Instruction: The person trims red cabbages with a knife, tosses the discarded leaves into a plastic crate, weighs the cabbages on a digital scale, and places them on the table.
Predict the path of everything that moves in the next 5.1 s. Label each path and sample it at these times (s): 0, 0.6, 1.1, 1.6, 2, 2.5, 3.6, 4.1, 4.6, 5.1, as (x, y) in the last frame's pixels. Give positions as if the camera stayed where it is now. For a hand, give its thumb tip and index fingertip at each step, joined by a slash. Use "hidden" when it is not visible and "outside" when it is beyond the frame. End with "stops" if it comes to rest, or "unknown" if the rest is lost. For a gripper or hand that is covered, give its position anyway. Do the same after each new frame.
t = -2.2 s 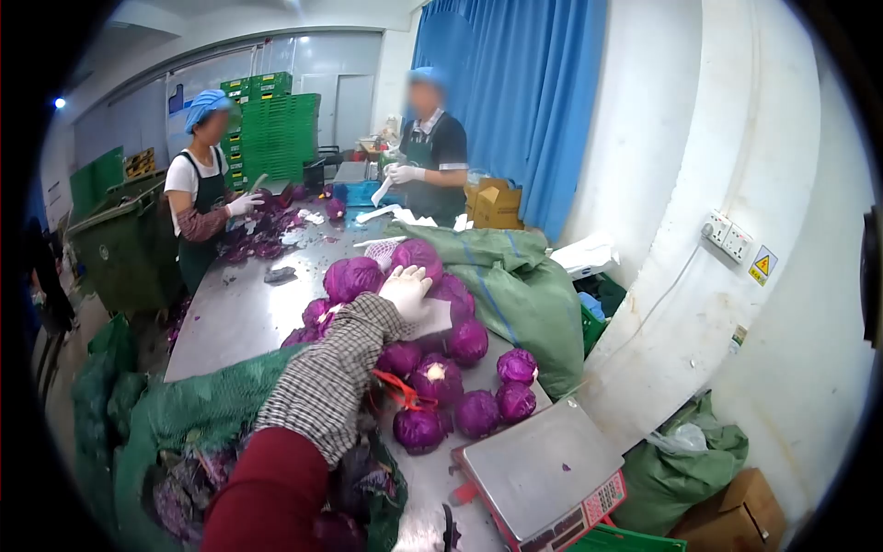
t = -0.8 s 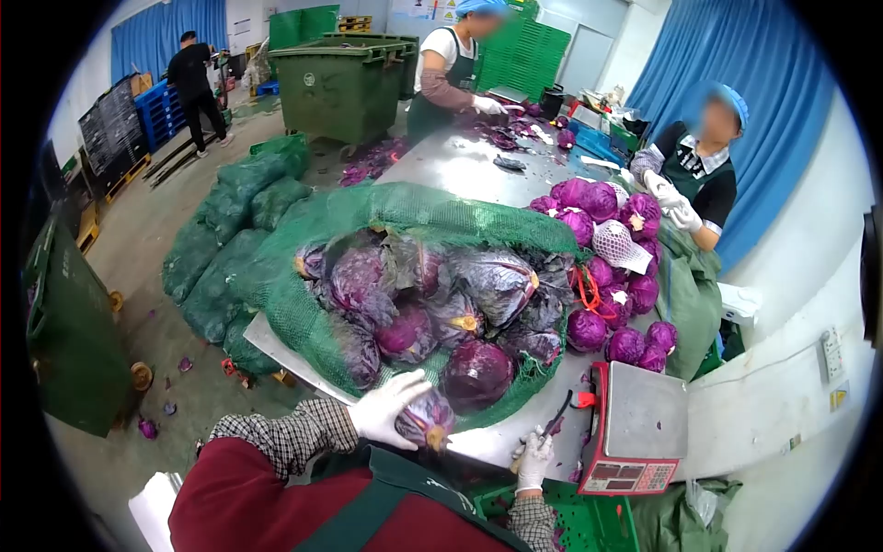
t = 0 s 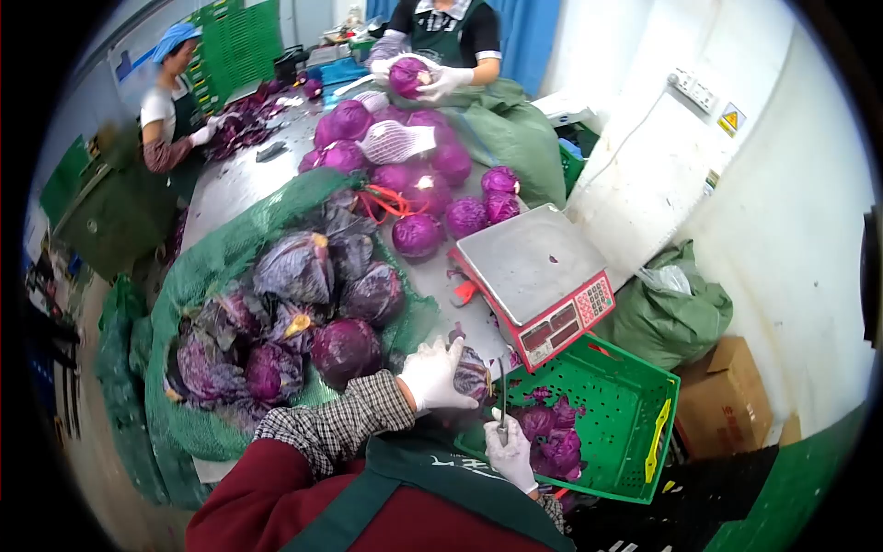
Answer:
curved trimming knife: (502, 407) (486, 406) (488, 394) (489, 382) (478, 378) (485, 381) (480, 379) (506, 373) (497, 372) (488, 371)
red cabbage: (459, 375) (472, 374) (475, 357) (464, 369) (440, 378) (444, 374) (450, 373) (472, 385) (466, 376) (460, 368)
left hand: (470, 404)/(455, 338) (472, 401)/(459, 345) (486, 382)/(457, 342) (466, 393)/(446, 341) (434, 387)/(430, 341) (447, 398)/(444, 334) (456, 402)/(457, 344) (464, 403)/(470, 351) unknown
right hand: (491, 428)/(494, 416) (482, 423)/(488, 415) (494, 388)/(501, 388) (484, 398)/(495, 371) (466, 397)/(487, 369) (465, 410)/(472, 398) (467, 385)/(477, 378) (498, 382)/(502, 383) unknown

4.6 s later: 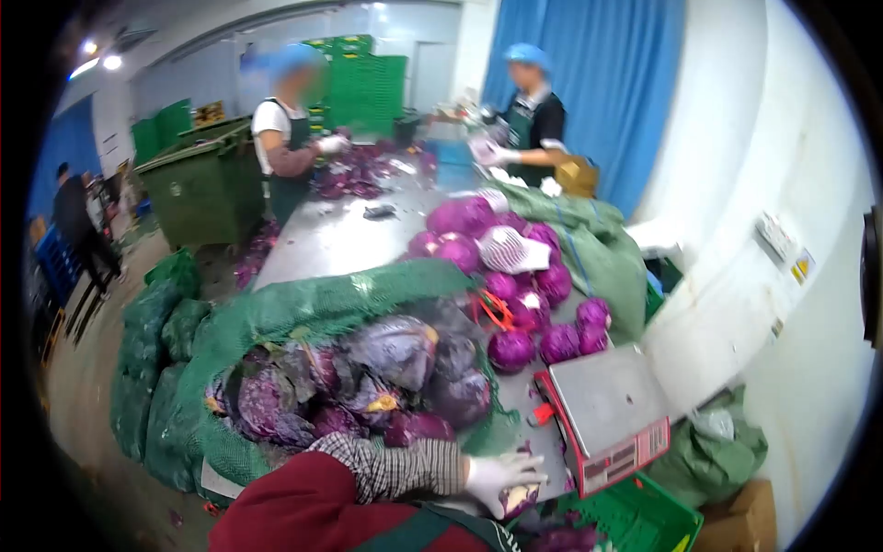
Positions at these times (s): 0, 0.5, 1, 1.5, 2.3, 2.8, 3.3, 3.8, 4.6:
curved trimming knife: (559, 494) (552, 491) (560, 484) outside (544, 484) (545, 483) (550, 500) (552, 504) (550, 484)
red cabbage: (532, 493) (528, 485) (533, 490) (513, 479) (525, 472) (524, 471) (524, 474) (521, 482) (531, 490)

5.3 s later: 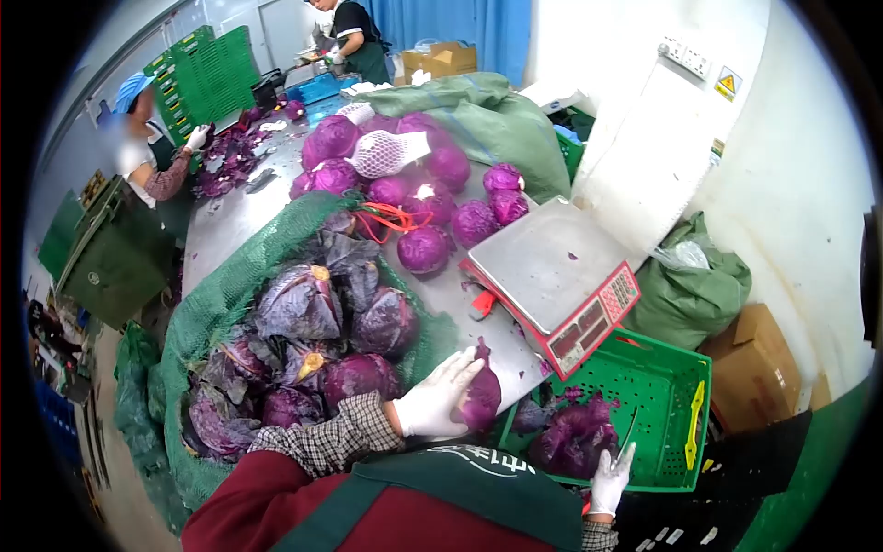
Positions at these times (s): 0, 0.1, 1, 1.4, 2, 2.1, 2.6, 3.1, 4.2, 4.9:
curved trimming knife: (625, 442) (599, 410) (523, 390) (549, 373) (600, 431) (580, 410) (524, 386) (527, 390) (499, 389) (527, 384)
red cabbage: (473, 396) (490, 398) (504, 393) (488, 405) (475, 404) (479, 406) (476, 406) (481, 388) (464, 373) (480, 375)
left hand: (465, 424)/(475, 359) (483, 425)/(500, 354) (506, 423)/(499, 358) (479, 437)/(482, 370) (456, 436)/(472, 370) (457, 437)/(481, 374) (452, 436)/(480, 374) (460, 418)/(483, 353) (482, 370)/(459, 335) (499, 344)/(482, 350)
right hand: (604, 451)/(629, 439) (578, 432)/(594, 416) (519, 408)/(533, 380) (541, 404)/(547, 392) (590, 438)/(600, 434) (563, 427)/(581, 413) (520, 398)/(522, 392) (525, 414)/(529, 388) (479, 402)/(480, 398) (500, 400)/(517, 380)

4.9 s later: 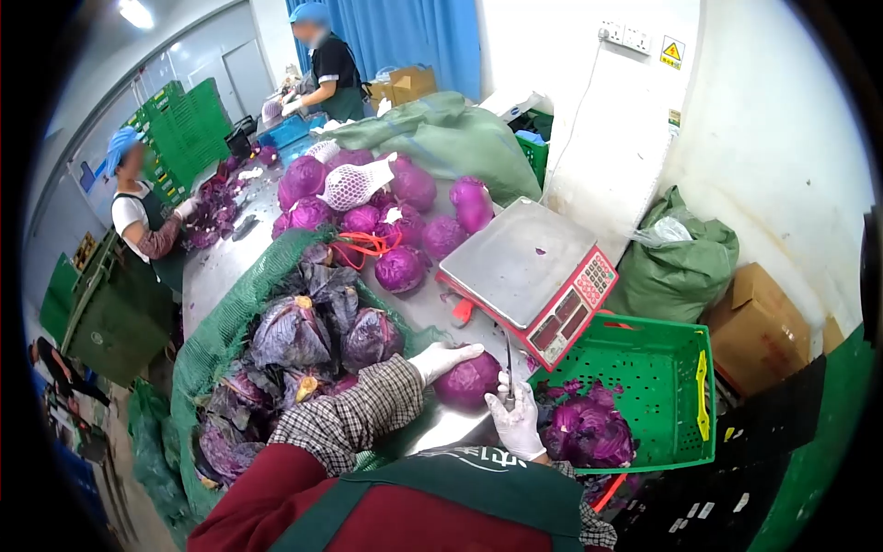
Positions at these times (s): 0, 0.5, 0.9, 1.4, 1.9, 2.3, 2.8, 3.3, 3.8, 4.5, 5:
curved trimming knife: (509, 378) (497, 371) (475, 361) (475, 360) (524, 383) (517, 375) (560, 378) (500, 396) (493, 390) (498, 392) (538, 372)
red cabbage: (466, 378) (463, 374) (461, 375) (461, 373) (463, 372) (465, 377) (458, 410) (463, 407) (468, 402) (457, 412) (435, 403)
left hand: (477, 345)/(466, 355) (476, 339)/(471, 349) (476, 338)/(475, 351) (475, 337)/(473, 355) (475, 336)/(471, 351) (478, 344)/(471, 356) (462, 427)/(463, 367) (467, 434)/(459, 371) (474, 427)/(454, 365) (453, 443)/(444, 374) (419, 413)/(414, 359)
right hand: (486, 398)/(499, 376) (488, 386)/(488, 372) (486, 385)/(484, 373) (483, 386)/(484, 371) (516, 395)/(518, 396) (493, 394)/(524, 366) (533, 395)/(540, 389) (481, 424)/(489, 406) (499, 417)/(500, 407) (484, 402)/(484, 405) (514, 394)/(516, 393)

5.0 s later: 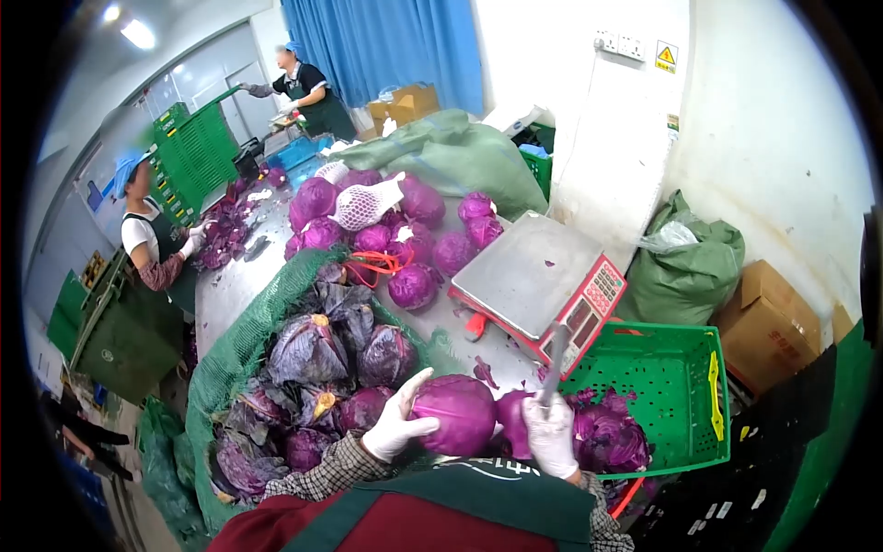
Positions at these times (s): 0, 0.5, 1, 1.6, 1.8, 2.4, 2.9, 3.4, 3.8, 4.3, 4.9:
curved trimming knife: (552, 379) (533, 373) (495, 371) (466, 351) (462, 329) hidden hidden hidden (486, 397) (435, 351) (360, 254)
red cabbage: (453, 414) (401, 371) (439, 406) (240, 227) (240, 228) (258, 254) (280, 236) (270, 254) stops
left hand: (437, 424)/(431, 372) (376, 347)/(420, 334) (393, 386)/(435, 386) (208, 243)/(233, 224) (235, 217)/(226, 230) (268, 242)/(244, 252) (272, 235)/(273, 242) (225, 207)/(234, 217) (247, 287)/(244, 277) (299, 326)/(287, 324) (299, 253)/(300, 259)
right hand: (529, 402)/(531, 401) (504, 403)/(518, 363) (458, 395)/(461, 377) (464, 350)/(463, 331) (448, 333)/(448, 318) (427, 316)/(430, 308) (426, 324)/(430, 316) (445, 369)/(446, 356) (479, 423)/(475, 409) (437, 382)/(430, 363) (357, 284)/(353, 281)

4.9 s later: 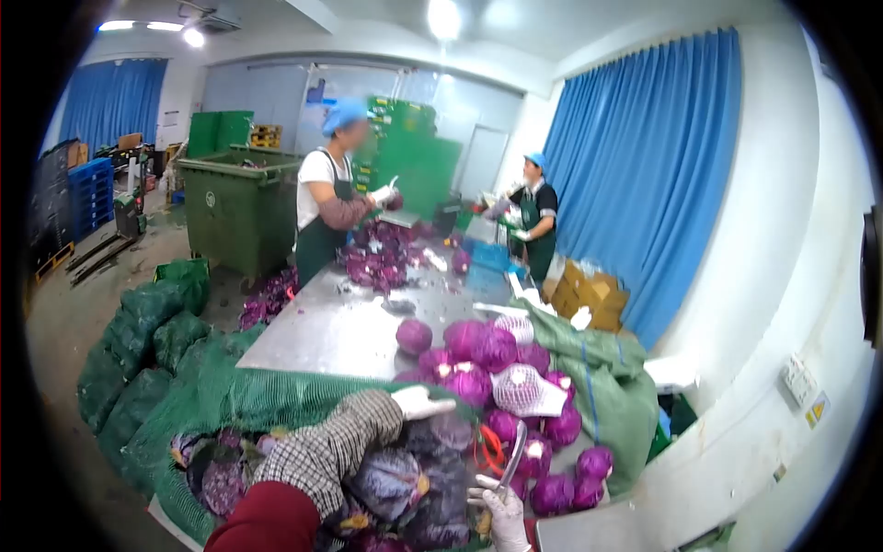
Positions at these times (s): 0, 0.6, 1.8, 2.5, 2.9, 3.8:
curved trimming knife: (508, 469) (508, 466) outside outside outside outside
red cabbage with dark outer leaves: (441, 517) (448, 497) outside outside outside outside
left hand: (455, 407)/(445, 400) (484, 461)/(461, 421) outside outside outside outside
right hand: (484, 492)/(480, 479) (489, 475)/(485, 468) outside outside outside outside

